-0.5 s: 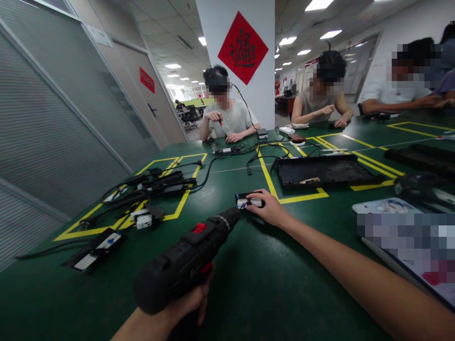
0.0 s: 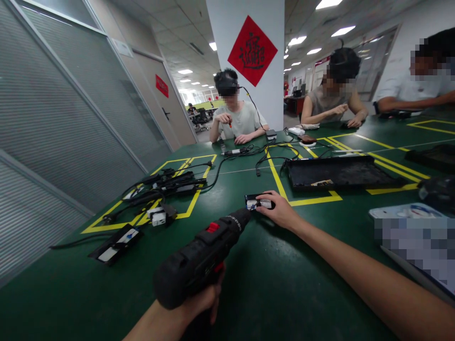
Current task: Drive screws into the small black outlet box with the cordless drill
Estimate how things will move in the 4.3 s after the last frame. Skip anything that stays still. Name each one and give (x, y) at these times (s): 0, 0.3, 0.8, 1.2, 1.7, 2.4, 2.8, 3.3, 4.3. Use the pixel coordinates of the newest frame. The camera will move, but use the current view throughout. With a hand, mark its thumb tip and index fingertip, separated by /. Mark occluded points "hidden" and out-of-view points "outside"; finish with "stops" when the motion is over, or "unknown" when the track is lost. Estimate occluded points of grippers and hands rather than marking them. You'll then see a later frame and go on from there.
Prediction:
left hand: (221, 290)/(223, 280) (226, 289)/(226, 283) (221, 284)/(228, 274) (222, 284)/(227, 276) (220, 281)/(223, 279) (221, 280)/(224, 279) (221, 284)/(221, 284) (225, 283)/(224, 284) (225, 281)/(224, 277)

